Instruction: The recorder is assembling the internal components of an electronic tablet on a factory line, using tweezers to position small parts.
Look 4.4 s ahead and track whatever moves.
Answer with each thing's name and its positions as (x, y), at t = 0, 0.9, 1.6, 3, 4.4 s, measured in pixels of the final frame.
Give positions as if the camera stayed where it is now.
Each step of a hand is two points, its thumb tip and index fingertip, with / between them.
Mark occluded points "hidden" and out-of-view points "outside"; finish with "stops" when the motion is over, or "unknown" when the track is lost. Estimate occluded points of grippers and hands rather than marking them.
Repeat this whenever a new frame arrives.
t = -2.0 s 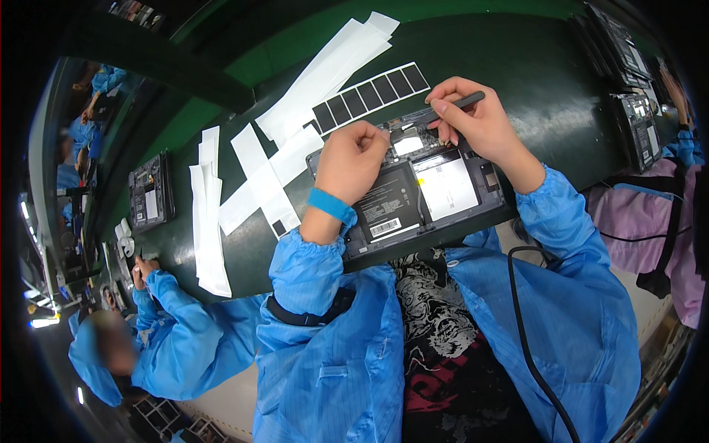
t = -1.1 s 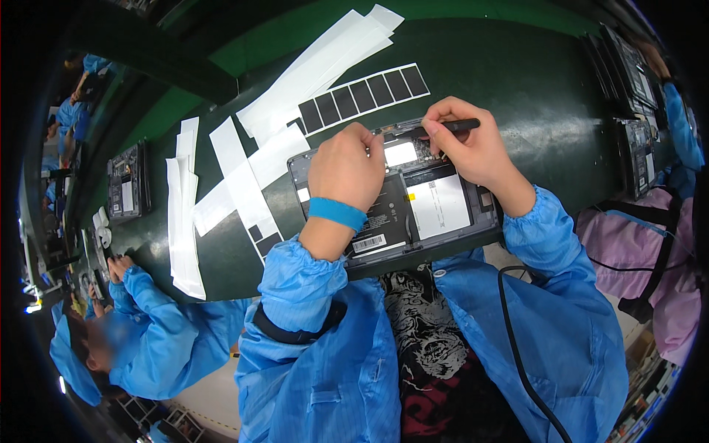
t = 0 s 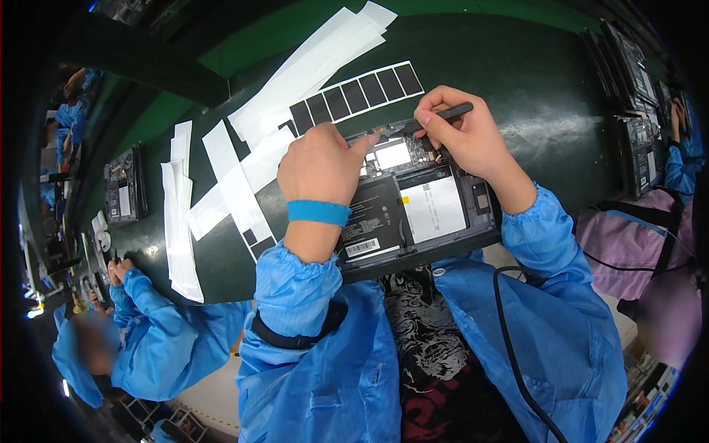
black tweezers: (433, 120) (493, 84) hidden (338, 146) hidden
open tablet chassis: (390, 198) (387, 197) (169, 281) (138, 331) (138, 331)
open tablet chassis: (123, 187) (123, 187) (123, 187) (133, 170) (200, 218)
left hand: (366, 143)/(338, 161) (386, 153)/(351, 131) (164, 294)/(147, 275) (130, 180)/(137, 189) (236, 247)/(236, 231)
right hand: (419, 116)/(419, 119) (498, 77)/(480, 72) (282, 197)/(255, 165) (322, 142)/(310, 147) (255, 209)/(287, 146)

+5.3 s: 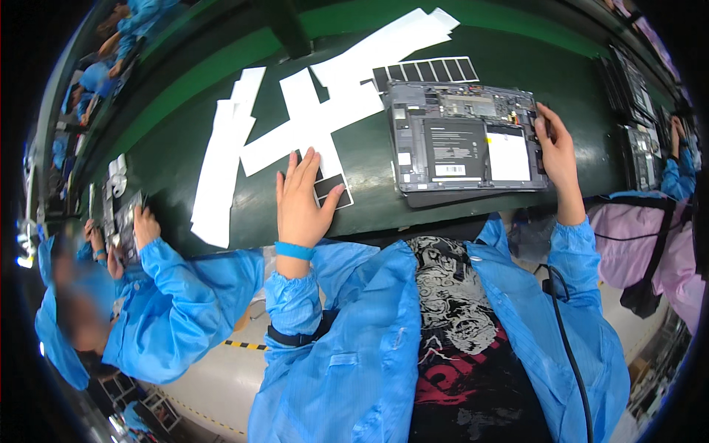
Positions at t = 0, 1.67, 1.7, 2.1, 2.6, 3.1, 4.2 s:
black tweezers: hidden (370, 160) (372, 159) (520, 96) (527, 85) (519, 107) (499, 145)
left hand: (336, 187)/(319, 154) (358, 193)/(344, 174) (359, 192)/(344, 173) (345, 195)/(334, 163) (353, 147)/(353, 127) (405, 138)/(402, 123) (440, 149)/(459, 135)
right hand: (540, 119)/(541, 103) (361, 159)/(355, 146) (361, 158)/(355, 146) (521, 86)/(510, 85) (526, 77)/(515, 79) (517, 99)/(510, 102) (517, 129)/(496, 130)

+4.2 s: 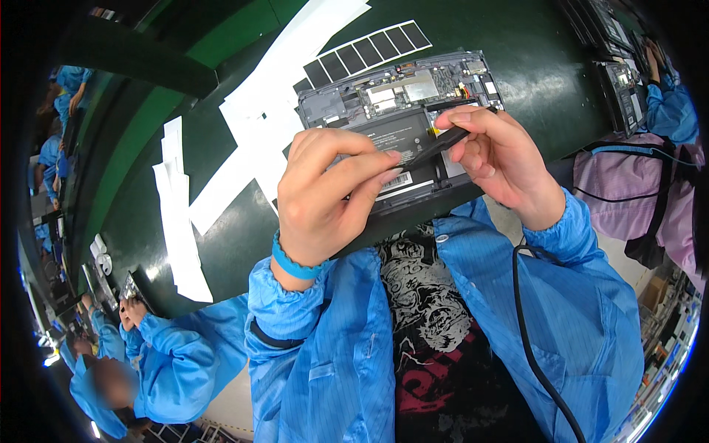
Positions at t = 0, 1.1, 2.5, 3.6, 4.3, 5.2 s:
black tweezers: (445, 141) (478, 146) (417, 86) (417, 91) (416, 88) (426, 81)
left hand: (370, 170)/(385, 152) (394, 171)/(390, 178) (329, 112)/(315, 118) (359, 97)/(323, 79) (346, 92)/(325, 78) (358, 96)/(321, 78)
right hand: (466, 114)/(438, 122) (486, 124)/(459, 128) (411, 78)/(398, 77) (409, 83)/(400, 85) (407, 80)/(399, 82) (425, 66)/(415, 74)

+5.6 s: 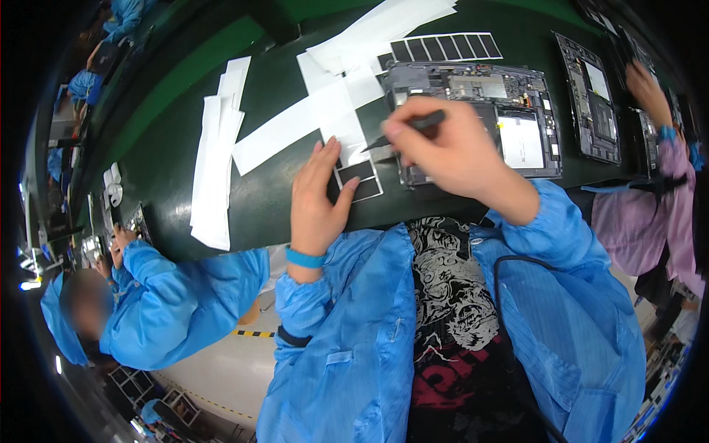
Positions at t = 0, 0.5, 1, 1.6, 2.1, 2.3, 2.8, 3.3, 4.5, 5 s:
black tweezers: (405, 130) (357, 134) (452, 106) (557, 87) (561, 86) (572, 98) (570, 115) (593, 122) (559, 87) (550, 94)
left hand: (353, 181)/(339, 146) (363, 179)/(330, 139) (361, 176)/(322, 139) (513, 126)/(501, 102) (517, 106)/(509, 91) (515, 74)/(517, 76) (565, 123)/(554, 145) (549, 125)/(545, 130) (525, 125)/(518, 99) (524, 135)/(530, 111)
right hand: (390, 127)/(390, 132) (346, 137)/(352, 134) (419, 103)/(407, 88) (555, 79)/(544, 72) (566, 76)/(554, 69) (585, 87)/(569, 76) (582, 96)/(563, 82) (607, 111)/(592, 104) (561, 77)/(551, 74) (551, 87)/(544, 87)

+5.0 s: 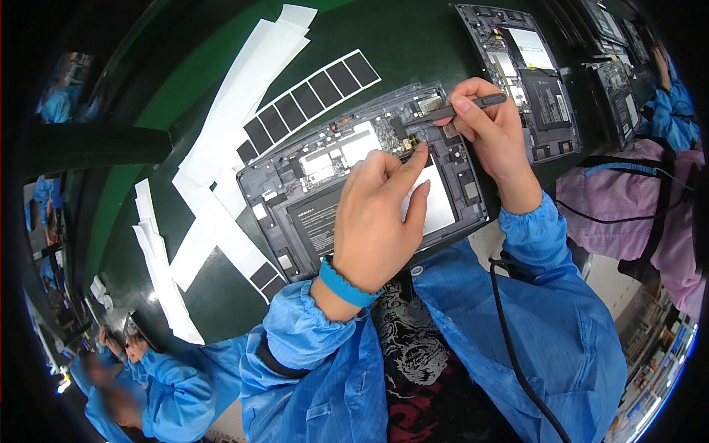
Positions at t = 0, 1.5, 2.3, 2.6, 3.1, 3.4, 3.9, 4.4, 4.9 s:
black tweezers: (456, 109) (467, 124) (325, 77) (271, 94) (268, 102) (270, 100) (270, 103) (261, 106) (401, 84)
left hand: (422, 189)/(424, 152) (375, 255)/(366, 202) (239, 224)/(234, 201) (247, 174)/(242, 145) (247, 186)/(256, 148) (248, 180)/(257, 146) (248, 179)/(259, 143) (246, 181)/(259, 145) (222, 153)/(221, 130)
right hand: (455, 98)/(447, 99) (476, 108)/(459, 115) (302, 77)/(305, 87) (254, 96)/(265, 102) (254, 107)/(266, 111) (256, 103)/(268, 105) (256, 110)/(256, 107) (252, 107)/(251, 105) (390, 69)/(374, 68)

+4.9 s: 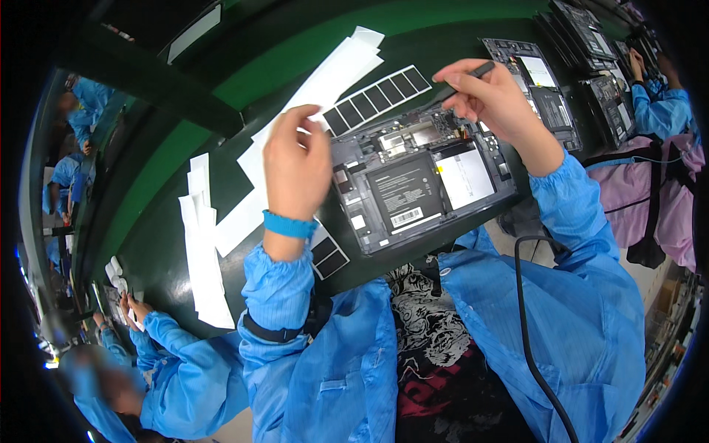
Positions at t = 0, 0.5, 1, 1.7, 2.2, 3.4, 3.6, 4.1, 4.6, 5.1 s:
black tweezers: (455, 86) (450, 93) (444, 98) (442, 99) (466, 82) (344, 230) (360, 228) hidden hidden hidden
open tablet chassis: (421, 177) (421, 177) (421, 177) (421, 177) (421, 177) (212, 226) (149, 204) (156, 169) (148, 161) (148, 161)
left hand: (314, 122)/(313, 105) (406, 118)/(400, 130) (404, 125)/(389, 136) (399, 127)/(372, 136) (410, 121)/(377, 129) (164, 299)/(166, 278) (123, 262)/(127, 250) (127, 194)/(129, 191) (76, 193)/(81, 186) (534, 142)/(504, 127)
right hand: (450, 75)/(436, 75) (445, 85)/(432, 85) (436, 93)/(426, 94) (433, 94)/(427, 98) (450, 76)/(448, 86) (335, 235)/(319, 221) (363, 241)/(348, 236) (520, 182)/(514, 176) (555, 100)/(558, 93) (558, 101)/(559, 93)

